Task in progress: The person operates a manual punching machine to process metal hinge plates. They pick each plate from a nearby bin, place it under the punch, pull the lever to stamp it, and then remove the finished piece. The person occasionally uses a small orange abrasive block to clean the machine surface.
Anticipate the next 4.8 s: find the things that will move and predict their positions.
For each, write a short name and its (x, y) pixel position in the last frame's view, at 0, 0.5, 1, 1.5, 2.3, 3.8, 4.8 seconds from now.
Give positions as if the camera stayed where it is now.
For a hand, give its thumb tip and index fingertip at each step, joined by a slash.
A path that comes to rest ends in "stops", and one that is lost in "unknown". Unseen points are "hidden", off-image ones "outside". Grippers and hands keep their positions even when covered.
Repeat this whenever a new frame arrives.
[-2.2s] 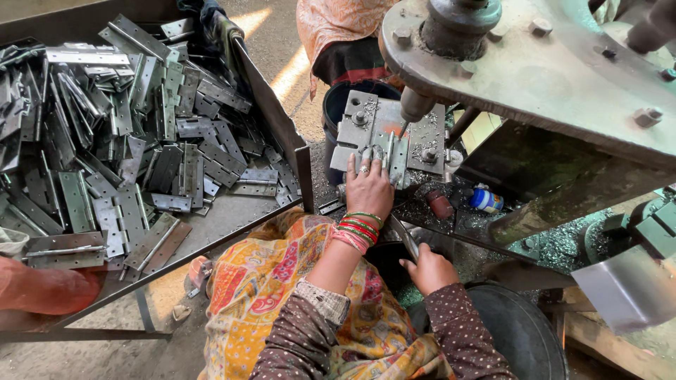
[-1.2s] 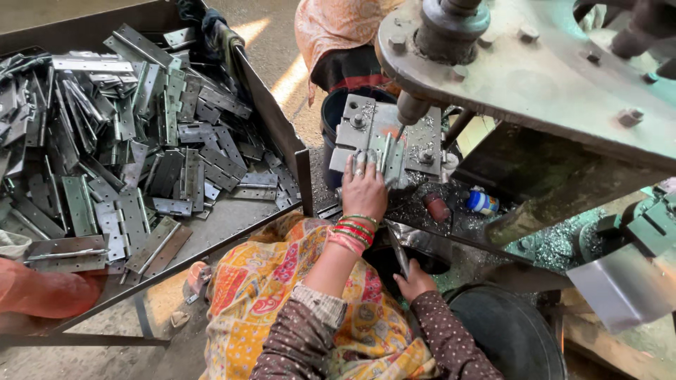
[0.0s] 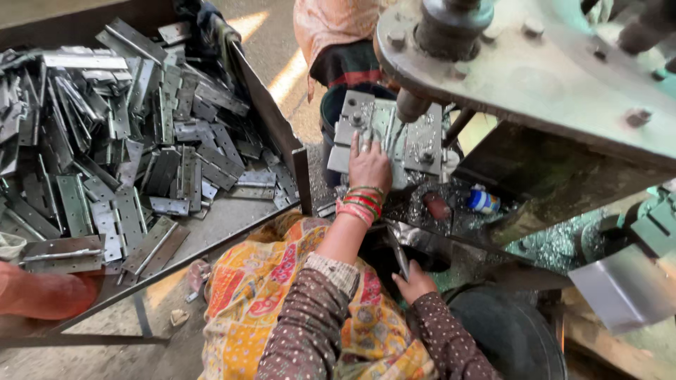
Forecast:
bent metal machine lever: (397, 251) (394, 255) (398, 239) (394, 237) (399, 230) (398, 255) (398, 236)
steel hinge plate: (387, 135) (389, 123) (384, 122) stops
steel hinge plate: hidden hidden hidden hidden (195, 182) (312, 220) (281, 208)
left hand: (382, 163)/(378, 157) (382, 148)/(379, 145) (293, 202)/(284, 181) (199, 206)/(173, 196) (179, 200)/(177, 194) (292, 230)/(290, 222) (259, 231)/(260, 216)
right hand: (393, 276)/(410, 269) (393, 274)/(410, 267) (402, 274)/(423, 265) (402, 273)/(422, 270) (413, 265)/(435, 260) (400, 285)/(417, 275) (404, 273)/(422, 262)

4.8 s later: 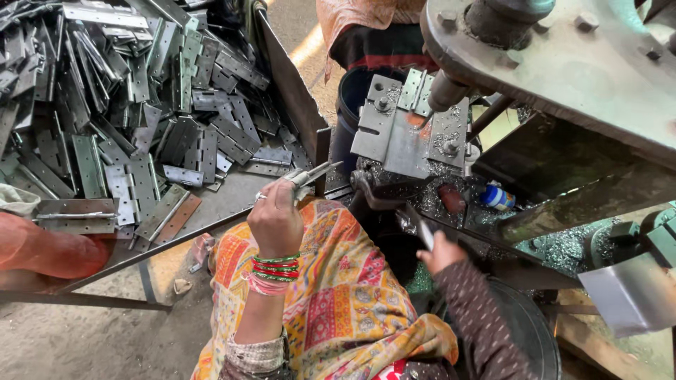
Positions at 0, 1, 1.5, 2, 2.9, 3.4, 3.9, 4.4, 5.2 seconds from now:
bent metal machine lever: (413, 217) (410, 233) (401, 234) (409, 229) (413, 228) (408, 227) (414, 220) (408, 234) (415, 219)
steel hinge plate: (312, 176) (300, 186) (316, 184) (344, 191) (412, 153) (405, 147) (408, 147) (407, 141) (412, 123)
left hand: (287, 198)/(290, 183) (276, 203)/(281, 186) (298, 201)/(299, 191) (322, 206)/(327, 195) (419, 192)/(421, 179) (398, 174)/(397, 160) (397, 172)/(396, 161) (398, 170)/(396, 160) (406, 150)/(400, 145)
right hand: (416, 254)/(435, 245) (406, 263)/(424, 256) (399, 266)/(415, 259) (405, 256)/(421, 252) (410, 254)/(429, 252) (410, 255)/(428, 253) (413, 247)/(433, 243) (404, 259)/(420, 254) (413, 247)/(433, 242)

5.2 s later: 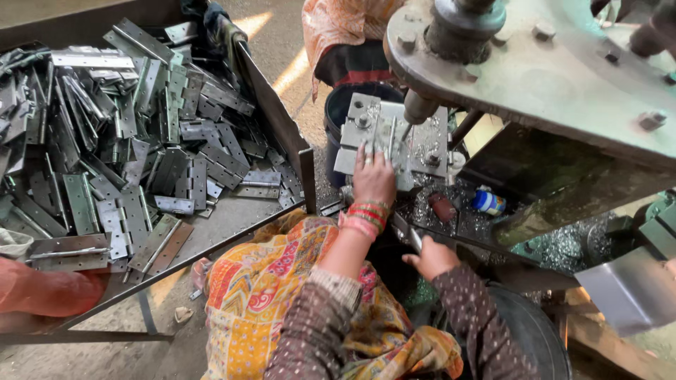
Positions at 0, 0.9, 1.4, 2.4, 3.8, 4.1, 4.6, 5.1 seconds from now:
bent metal machine lever: (407, 232) (400, 252) (410, 236) (408, 235) (400, 259) (406, 238) (408, 236) (404, 246)
steel hinge plate: (391, 139) (395, 123) (393, 145) (382, 158) (389, 152) (392, 139) stops
left hand: (387, 166)/(382, 162) (386, 148)/(384, 146) (389, 180)/(385, 174) (373, 173)/(364, 153) (385, 175)/(378, 166) (387, 170)/(384, 159) (387, 164)/(385, 158) (386, 164)/(384, 159)
right hand: (406, 261)/(427, 254) (397, 272)/(412, 264) (424, 239)/(438, 232) (420, 245)/(431, 237) (396, 280)/(412, 270) (404, 272)/(425, 263) (404, 262)/(425, 254) (400, 269)/(420, 259)

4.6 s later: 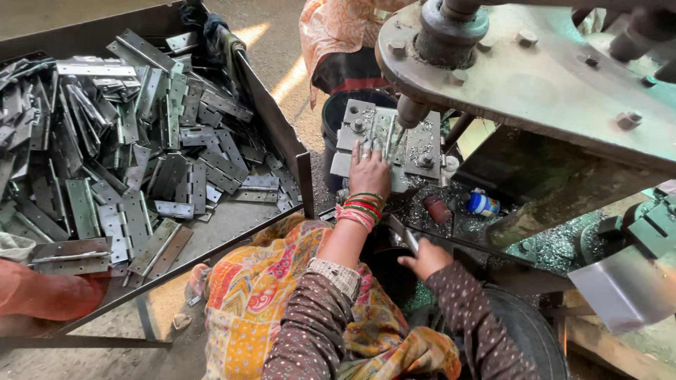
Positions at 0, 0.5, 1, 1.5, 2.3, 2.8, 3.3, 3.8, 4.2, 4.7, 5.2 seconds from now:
steel hinge plate: (389, 137) (388, 135) (386, 112) (390, 125) stops
steel hinge plate with rusty leaf: (161, 249) (161, 249) (161, 249) (161, 249) (157, 258) (183, 242) (201, 234) (381, 172) (387, 184) (390, 164) (389, 166)
left hand: (381, 163)/(379, 157) (380, 163)/(378, 158) (382, 149)/(380, 144) (242, 211)/(222, 195) (135, 266)/(103, 252) (183, 247)/(167, 221) (193, 245)/(187, 229) (382, 192)/(370, 165) (398, 217)/(382, 188) (397, 188)/(383, 171) (385, 194)/(382, 183)
right hand: (402, 260)/(422, 251) (398, 266)/(417, 257) (397, 271)/(414, 258) (413, 257)/(429, 248) (416, 261)/(430, 253) (405, 263)/(419, 252) (407, 267)/(425, 257) (407, 268)/(425, 257) (403, 269)/(427, 258) stops

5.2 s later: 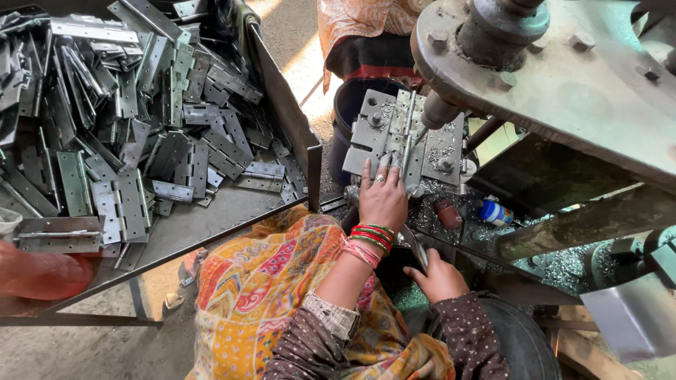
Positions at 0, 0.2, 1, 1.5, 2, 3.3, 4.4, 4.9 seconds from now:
bent metal machine lever: (411, 242) (408, 255) (405, 253) (403, 257) (409, 255) (417, 233) (404, 254) (409, 245)
steel hinge plate with rusty leaf: (405, 158) (405, 154) (405, 142) (409, 134) (413, 122) (382, 158) (402, 161) (404, 141)
left hand: (400, 188)/(396, 176) (399, 185)/(395, 175) (401, 176)/(396, 169) (402, 164)/(401, 158) (405, 149)/(403, 143) (411, 172)/(412, 159) (401, 184)/(392, 170) (400, 167)/(394, 153)
right hand: (408, 269)/(431, 261) (404, 277)/(421, 270) (400, 281)/(417, 272) (400, 280)/(417, 276) (405, 279)/(422, 274) (429, 248)/(444, 237) (400, 276)/(417, 263) (404, 270)/(424, 264)

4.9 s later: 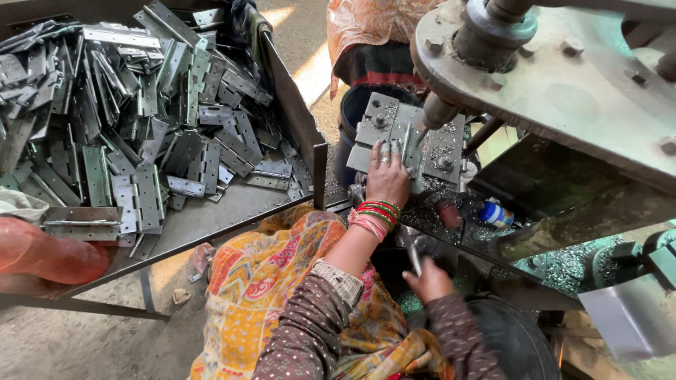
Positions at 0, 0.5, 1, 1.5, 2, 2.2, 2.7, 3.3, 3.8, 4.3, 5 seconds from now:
bent metal machine lever: (410, 247) (412, 237) (413, 237) (404, 252) (408, 227) (408, 225) (415, 230) (411, 236) (412, 237) (411, 238) (406, 239)
steel hinge plate with rusty leaf: (405, 146) (410, 137) (411, 129) stops
short bluish steel hinge: (186, 187) (186, 187) (186, 187) (186, 187) (186, 187) (186, 187) (227, 181) (234, 188) (241, 190) (247, 195) (266, 201)
left hand: (400, 169)/(395, 156) (406, 164)/(401, 161) (402, 157)/(400, 153) (388, 167)/(390, 157) (234, 192)/(208, 181) (218, 184)/(186, 177) (269, 171)/(250, 157) (236, 203)/(205, 200) (246, 211)/(218, 200) (247, 206)/(228, 199) (265, 204)/(263, 196)
right hand: (405, 271)/(425, 266) (409, 272)/(429, 264) (408, 270)/(430, 264) (400, 277)/(419, 272) (419, 270)/(435, 264) (420, 268)/(436, 263) (427, 276)/(446, 267) (419, 280)/(437, 272) (420, 279)/(438, 274) (418, 280)/(438, 274) (409, 278)/(427, 272)

